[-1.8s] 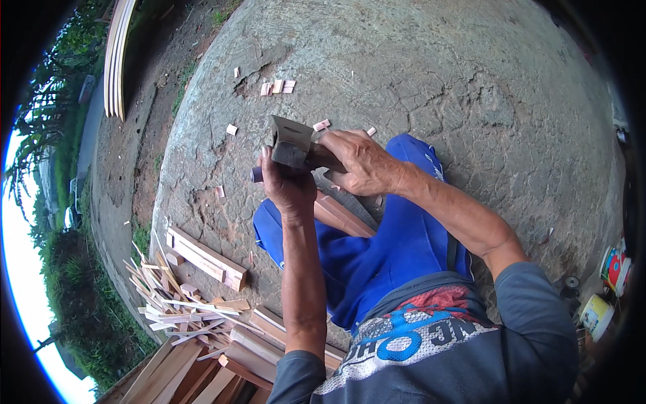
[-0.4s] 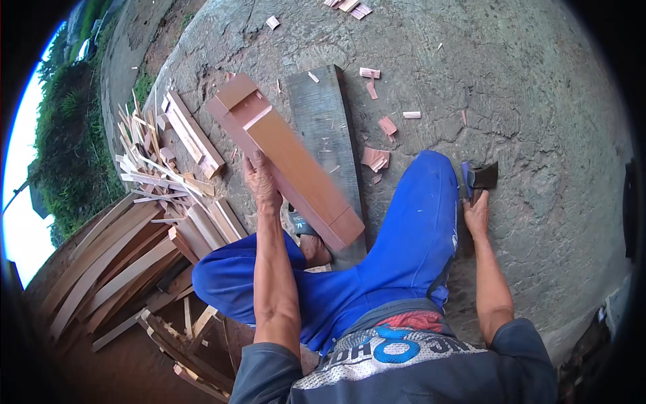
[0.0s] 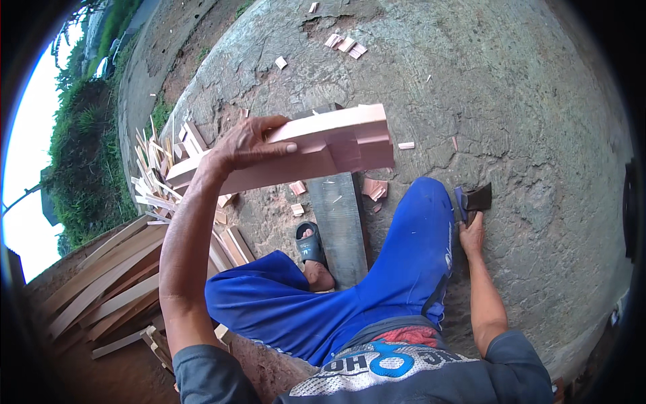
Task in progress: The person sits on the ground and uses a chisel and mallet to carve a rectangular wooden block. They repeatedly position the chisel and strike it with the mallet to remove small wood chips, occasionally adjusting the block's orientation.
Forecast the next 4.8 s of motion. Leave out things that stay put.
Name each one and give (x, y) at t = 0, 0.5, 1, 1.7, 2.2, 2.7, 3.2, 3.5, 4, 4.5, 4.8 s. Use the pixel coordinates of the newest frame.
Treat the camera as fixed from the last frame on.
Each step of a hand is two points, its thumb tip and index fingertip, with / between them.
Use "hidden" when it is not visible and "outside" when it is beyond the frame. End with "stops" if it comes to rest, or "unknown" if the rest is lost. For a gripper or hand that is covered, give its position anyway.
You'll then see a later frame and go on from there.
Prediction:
hatchet with wooden handle: (475, 205) (474, 207) (474, 208) (474, 207) (478, 206) (415, 166) (334, 185) (361, 228) (367, 227) (370, 225) (369, 220)
chisel with purple handle: (460, 204) (460, 207) (462, 206) (461, 206) (465, 204) (390, 142) (259, 168) (275, 155) (293, 146) stops
rectangular notched wooden block: (288, 149) (314, 215) (319, 212) (329, 211) (327, 211) (322, 196) (323, 206) stops
left hand: (297, 153)/(291, 130) (330, 267)/(332, 248) (321, 196)/(306, 198) (338, 203)/(307, 188) (335, 196)/(297, 186) (332, 185)/(300, 175) (268, 172)/(272, 160) (298, 150)/(293, 164) (315, 146)/(311, 148) (316, 139)/(305, 155) (311, 137)/(301, 154)
right hand: (462, 222)/(475, 212) (461, 224)/(474, 213) (462, 224)/(475, 212) (462, 223)/(475, 212) (465, 222)/(476, 214) (394, 171)/(410, 160) (314, 201)/(328, 175) (339, 241)/(350, 220) (343, 240)/(356, 220) (345, 237)/(359, 218) (346, 235)/(360, 212)

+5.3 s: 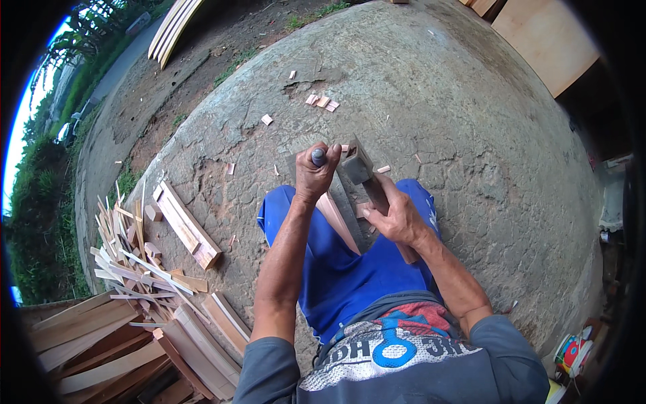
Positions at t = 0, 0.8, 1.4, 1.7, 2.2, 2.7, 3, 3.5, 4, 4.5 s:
hatchet with wooden handle: (370, 187) (344, 97) (325, 174) (312, 139) (321, 176) (381, 176) (387, 181) (385, 185) stops
left hand: (335, 148)/(327, 163) (333, 159)/(328, 162) (333, 164)/(330, 164) (334, 169)/(332, 165) (333, 175)/(330, 174) (340, 140)/(326, 159) stops
right hand: (369, 208)/(373, 169) (351, 160)/(345, 110) (359, 183)/(349, 164) (340, 177)/(334, 139) (354, 186)/(346, 169) (379, 194)/(380, 169) (383, 201)/(386, 180) (381, 204)/(384, 184) (379, 204)/(380, 180) (379, 204)/(380, 179)

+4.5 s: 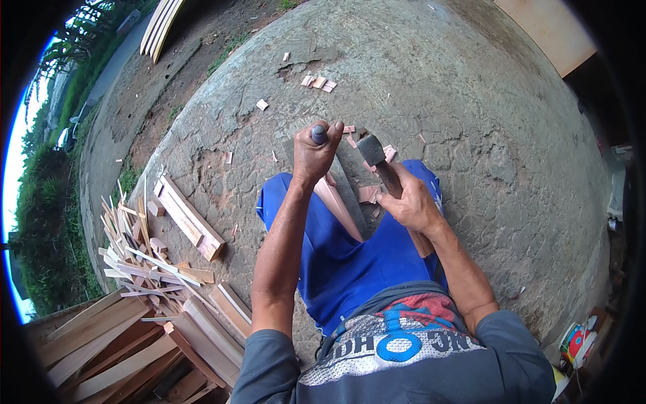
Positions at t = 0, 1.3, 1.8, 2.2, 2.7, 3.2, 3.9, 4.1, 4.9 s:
hatchet with wooden handle: (384, 170) (331, 116) (367, 149) (371, 156) (321, 157) (307, 150) (362, 135) (367, 141) (324, 139)
left hand: (340, 124)/(327, 145) (328, 143)/(328, 133) (330, 131)/(325, 142) (334, 136)/(323, 149) (332, 153)/(326, 151) (338, 151)/(332, 149) (334, 127)/(331, 132) (327, 131)/(320, 141) (324, 136)/(323, 137)
right hand: (380, 191)/(381, 164) (356, 157)/(346, 117) (378, 176)/(377, 148) (380, 180)/(377, 152) (357, 168)/(348, 149) (350, 166)/(337, 137) (379, 165)/(377, 138) (381, 168)/(380, 141) (354, 158)/(349, 138)

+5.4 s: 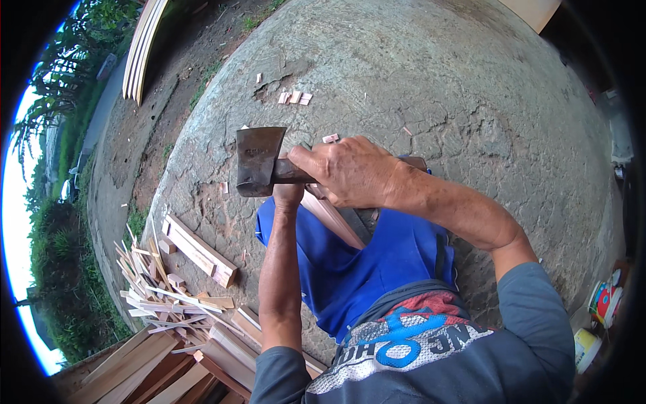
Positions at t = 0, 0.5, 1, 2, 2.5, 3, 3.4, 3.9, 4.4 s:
hatchet with wooden handle: (279, 169) (260, 151) (272, 144) (331, 162) (304, 169) (283, 187) (302, 183) (380, 167) (361, 133)
chisel with purple handle: hidden hidden (289, 172) (289, 162) hidden hidden hidden (327, 204) (335, 142)
left hand: (304, 159)/(298, 158) (312, 160)/(307, 159) (307, 160)/(307, 158) (305, 153)/(305, 159) (311, 172)/(307, 170) (315, 175)/(310, 174) (317, 180)/(310, 177) (332, 175)/(323, 193) (301, 125)/(327, 121)
right hand: (320, 179)/(308, 157) (306, 174)/(297, 147) (310, 170)/(303, 144) (351, 184)/(341, 157) (340, 188)/(330, 163) (331, 192)/(321, 175) (337, 195)/(327, 182) (374, 190)/(376, 168) (367, 165)/(364, 139)

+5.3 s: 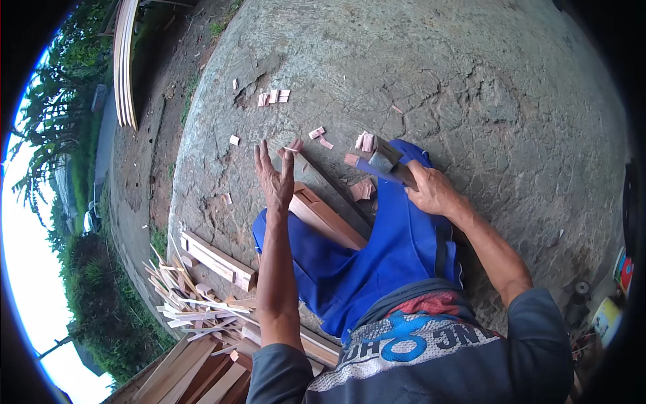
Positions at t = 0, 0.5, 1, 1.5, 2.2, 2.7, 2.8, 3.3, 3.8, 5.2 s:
hatchet with wooden handle: (394, 169) (398, 181) (400, 178) (401, 179) (380, 170) (283, 208) (284, 204) (322, 204) (317, 207) (259, 222)
chisel with purple handle: (376, 171) (384, 190) (388, 189) (387, 189) (363, 175) (238, 245) (224, 244) (248, 219) (257, 207) hidden
rectangular notched wooden block: (323, 217) (324, 223) (327, 222) (330, 227) (321, 223) (306, 233) stops
left hand: (292, 152)/(262, 142) (330, 225)/(294, 223) (355, 215)/(307, 222) (333, 228)/(306, 217) (337, 220)/(296, 222) (243, 234)/(235, 235) (228, 230)/(223, 232) (250, 202)/(261, 211) (261, 191)/(271, 208) (277, 192)/(274, 185)
right hand: (409, 189)/(414, 174) (412, 198)/(414, 182) (417, 198)/(416, 181) (418, 197)/(417, 181) (389, 186)/(388, 171) (290, 233)/(283, 206) (287, 231)/(284, 206) (323, 235)/(326, 213) (319, 239)/(319, 216) (290, 220)/(264, 212)

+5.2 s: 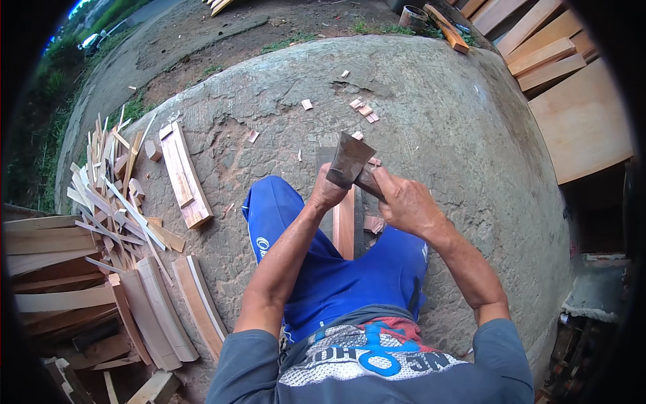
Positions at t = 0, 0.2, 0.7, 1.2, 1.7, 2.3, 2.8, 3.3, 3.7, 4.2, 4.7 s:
hatchet with wooden handle: (361, 174) (390, 147) (374, 157) (359, 173) (361, 174) (411, 209) (399, 208) (366, 173) (355, 184) (367, 198) (396, 186)
chisel with purple handle: hidden (348, 170) (342, 173) (337, 176) (331, 179) (312, 163) (331, 167) (320, 168) (311, 169) (301, 170) (368, 172)
left hand: (354, 169)/(359, 162) (365, 172)/(364, 172) (367, 166)/(366, 166) (357, 174)/(358, 169) (350, 175)/(347, 181) (328, 151)/(328, 167) (350, 158)/(337, 178) (358, 175)/(357, 176) (355, 186)/(356, 176) (314, 154)/(313, 164) (303, 148)/(328, 160)
right hand: (387, 194)/(383, 171) (398, 180)/(400, 146) (385, 189)/(386, 162) (385, 200)/(380, 175) (384, 196)/(377, 172) (399, 235)/(404, 216) (389, 233)/(393, 206) (382, 198)/(378, 169) (377, 206)/(370, 180) (380, 219)/(380, 198) (387, 206)/(389, 187)

